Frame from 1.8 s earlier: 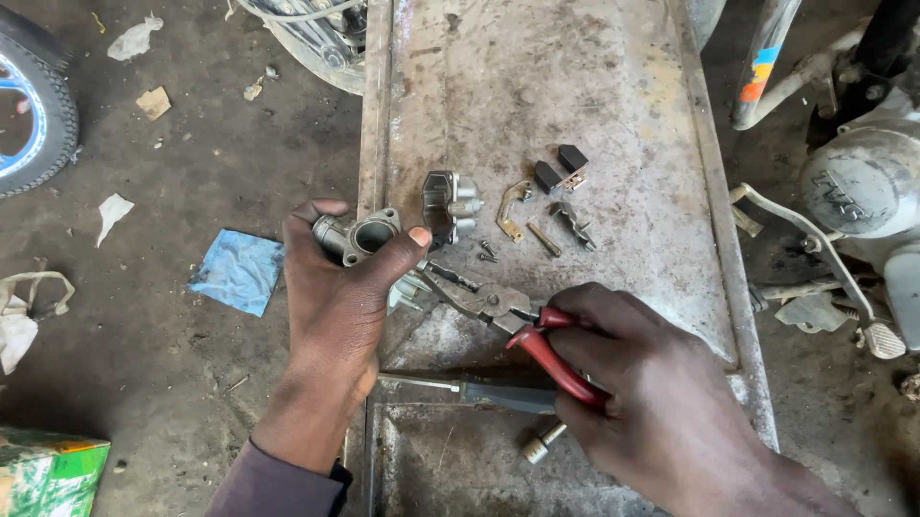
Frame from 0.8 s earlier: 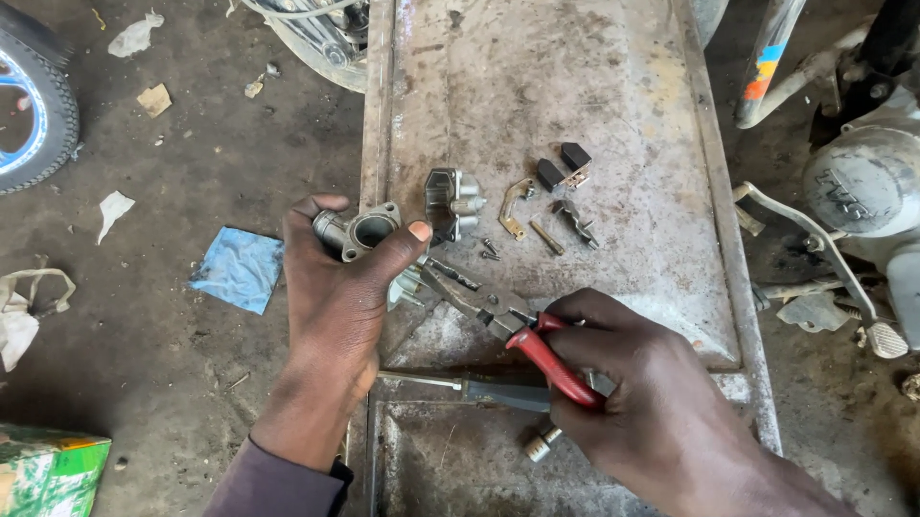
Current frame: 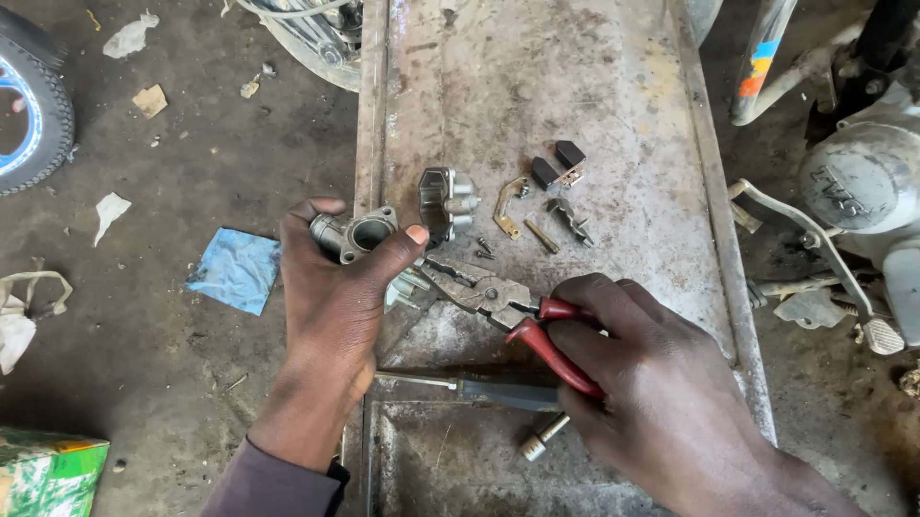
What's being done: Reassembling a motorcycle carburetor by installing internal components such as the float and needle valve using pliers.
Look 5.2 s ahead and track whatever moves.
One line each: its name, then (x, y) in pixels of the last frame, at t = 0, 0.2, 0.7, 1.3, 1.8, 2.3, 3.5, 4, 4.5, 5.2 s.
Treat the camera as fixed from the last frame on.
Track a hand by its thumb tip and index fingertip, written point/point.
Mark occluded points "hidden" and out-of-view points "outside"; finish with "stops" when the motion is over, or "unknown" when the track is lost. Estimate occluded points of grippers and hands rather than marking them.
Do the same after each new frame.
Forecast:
red-handled pliers: (513, 309) (514, 313) (516, 305) (512, 326) (512, 333) (515, 313) stops
right hand: (579, 375)/(548, 345) (574, 393)/(527, 349) (536, 342)/(555, 334) (571, 407)/(550, 412) (567, 421)/(558, 416) (543, 354)/(551, 346) (530, 353)/(542, 347) (559, 388)/(536, 357) (540, 357)/(550, 351) (574, 396)/(544, 364)

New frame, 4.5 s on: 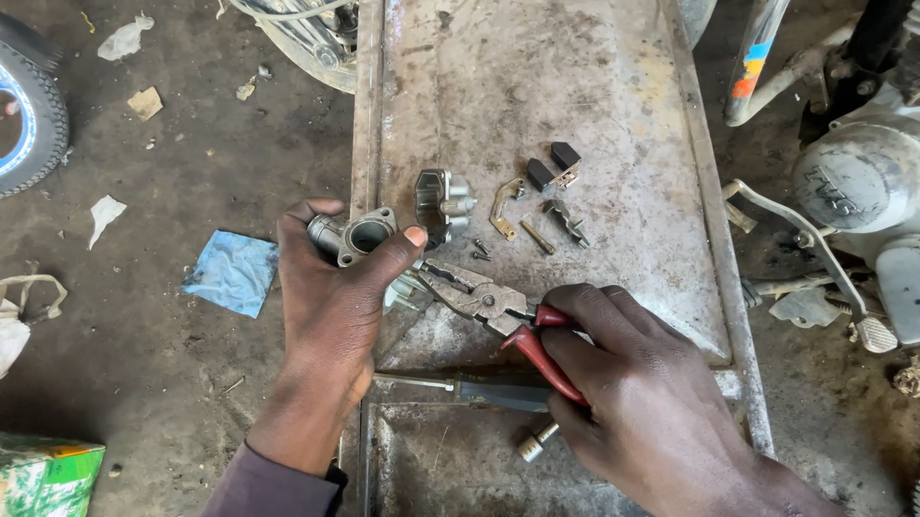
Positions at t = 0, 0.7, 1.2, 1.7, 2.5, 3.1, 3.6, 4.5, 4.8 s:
red-handled pliers: (510, 314) (512, 318) (513, 315) (507, 329) (512, 319) (513, 312) (499, 295) (503, 297) (502, 310)
left hand: (415, 237)/(340, 207) (416, 236)/(340, 209) (417, 239)/(341, 208) (413, 241)/(338, 210) (421, 242)/(338, 212) (427, 241)/(333, 189) (403, 229)/(323, 196) (400, 230)/(314, 201) (404, 235)/(322, 198)
right hand: (538, 357)/(548, 352) (572, 397)/(541, 364) (538, 364)/(547, 344) (555, 394)/(553, 393) (550, 362)/(549, 357) (559, 370)/(550, 351) (595, 392)/(527, 327) (580, 371)/(540, 326) (578, 379)/(524, 344)

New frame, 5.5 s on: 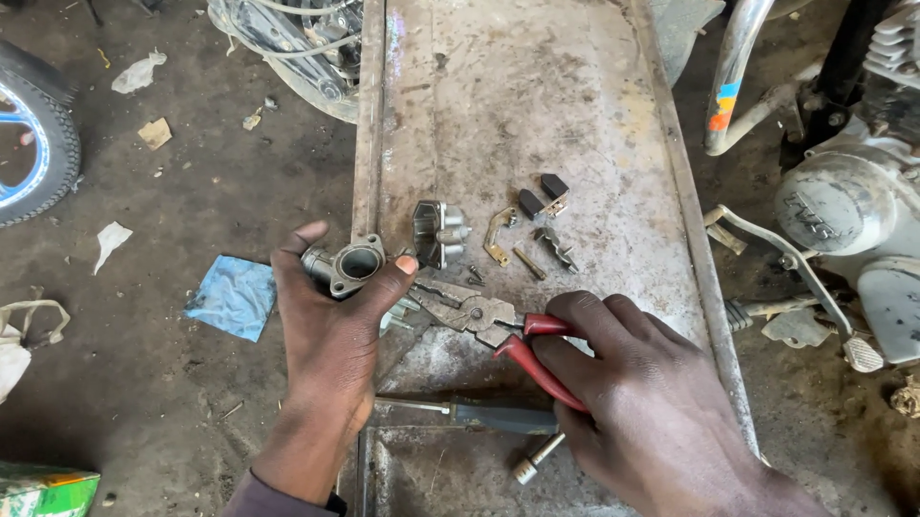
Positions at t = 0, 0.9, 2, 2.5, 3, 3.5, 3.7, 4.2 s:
right hand: (560, 383)/(538, 353) (549, 407)/(498, 392) (567, 401)/(526, 364) (574, 410)/(518, 369) (572, 401)/(520, 366) (581, 413)/(528, 358) (573, 410)/(514, 388) (572, 397)/(520, 358)

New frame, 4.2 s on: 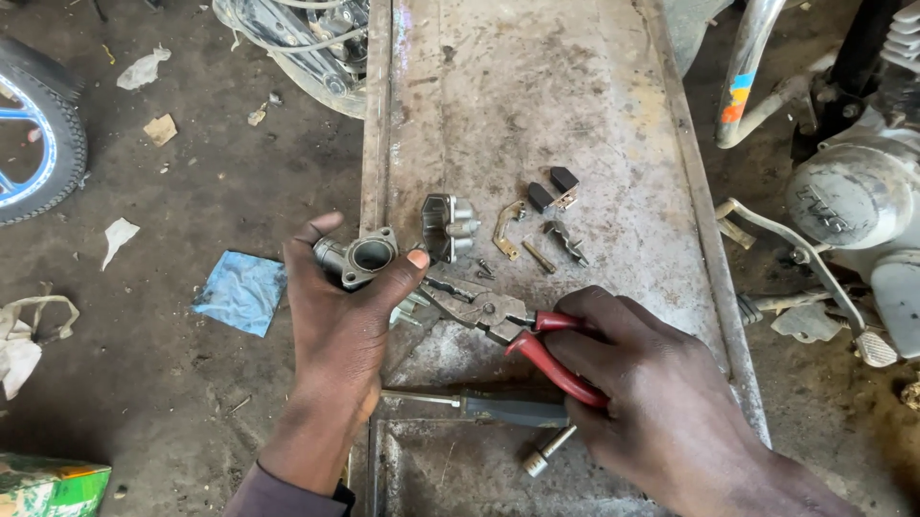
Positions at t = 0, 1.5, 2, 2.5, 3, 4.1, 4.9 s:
red-handled pliers: (513, 323) (515, 318) (512, 318) (516, 323) (510, 318) (517, 313) (621, 234)
left hand: (416, 255)/(342, 222) (416, 259)/(344, 228) (413, 258)/(342, 229) (418, 257)/(345, 227) (408, 256)/(337, 229) (400, 247)/(323, 223) (409, 254)/(340, 220)
right hand: (581, 391)/(529, 351) (529, 351)/(560, 336) (538, 357)/(560, 338) (558, 375)/(551, 344) (537, 366)/(542, 339) (578, 378)/(542, 333) (622, 311)/(640, 288)

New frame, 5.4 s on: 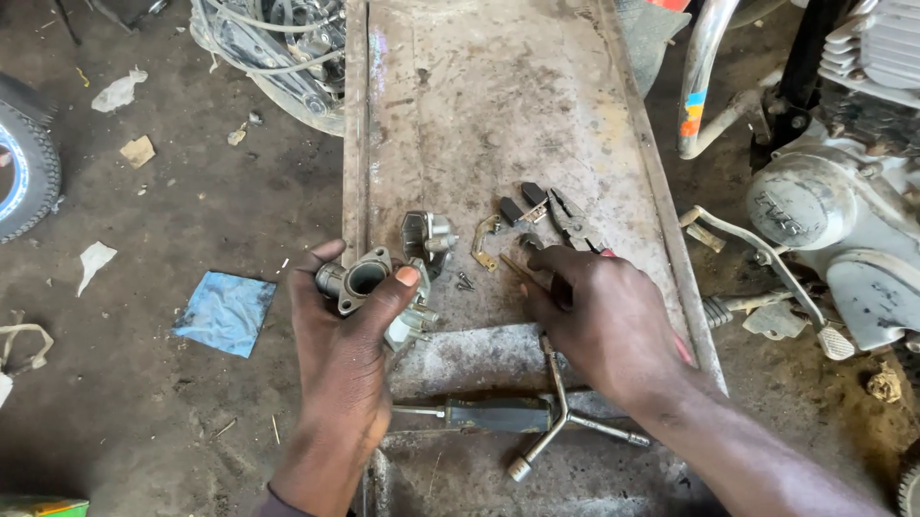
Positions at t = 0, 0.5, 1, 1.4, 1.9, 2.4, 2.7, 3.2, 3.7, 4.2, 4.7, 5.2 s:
metal carburetor body: (375, 290) (367, 290) (377, 292) (389, 298) (395, 303) (395, 300) (399, 305) (403, 307) (402, 305) (401, 304) (388, 301) (388, 300)
brass jet tube: (516, 269) (487, 286) (451, 307) (446, 316) (449, 321) (451, 321) (455, 323) hidden hidden hidden (439, 316) (437, 315)
left hand: (408, 275)/(340, 245) (392, 274)/(331, 249) (366, 260)/(328, 251) (381, 265)/(347, 254) (383, 268)/(353, 257) (381, 268)/(352, 255) (387, 273)/(353, 259) (391, 274)/(358, 259) (393, 273)/(358, 256) (390, 270)/(357, 255) (368, 266)/(345, 262) (367, 266)/(344, 261)
right hand: (535, 290)/(527, 270) (525, 291)/(533, 292) (482, 323)/(474, 329) (470, 331)/(469, 342) (463, 338)/(464, 342) (456, 339)/(456, 322) (454, 337)/(460, 335) (458, 324)/(499, 362) (462, 335)/(483, 354) (459, 337)/(479, 352) (478, 340)/(499, 348) (476, 347)/(507, 354)

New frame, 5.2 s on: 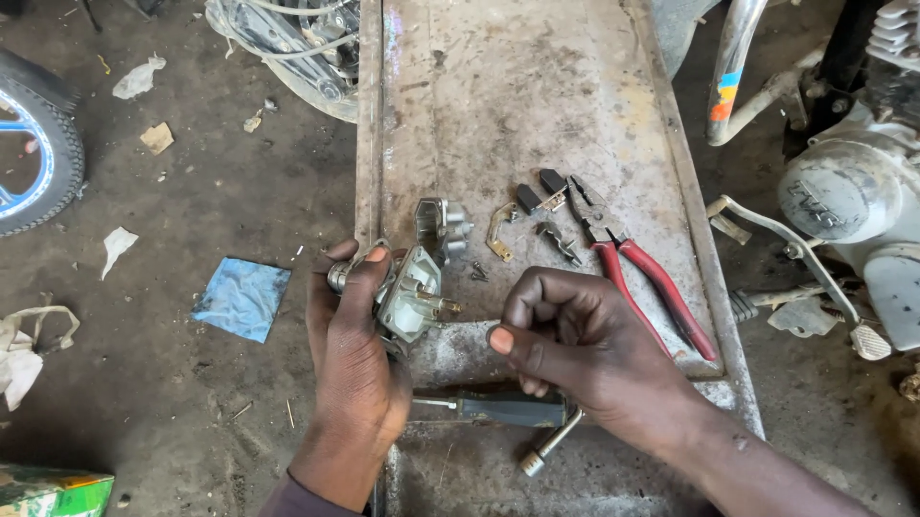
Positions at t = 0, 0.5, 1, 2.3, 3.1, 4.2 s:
metal carburetor body: (398, 290) (396, 290) (402, 296) (396, 294) (391, 294) (356, 275)
red-handled pliers: (609, 237) (609, 237) (609, 237) (609, 237) (624, 240) (516, 315)
brass jet tube: (448, 306) (448, 303) (453, 308) (448, 309) (438, 305) (426, 293)
left hand: (377, 254)/(353, 249) (376, 254)/(351, 247) (384, 257)/(358, 252) (378, 256)/(353, 251) (368, 256)/(343, 249) (378, 246)/(313, 231)

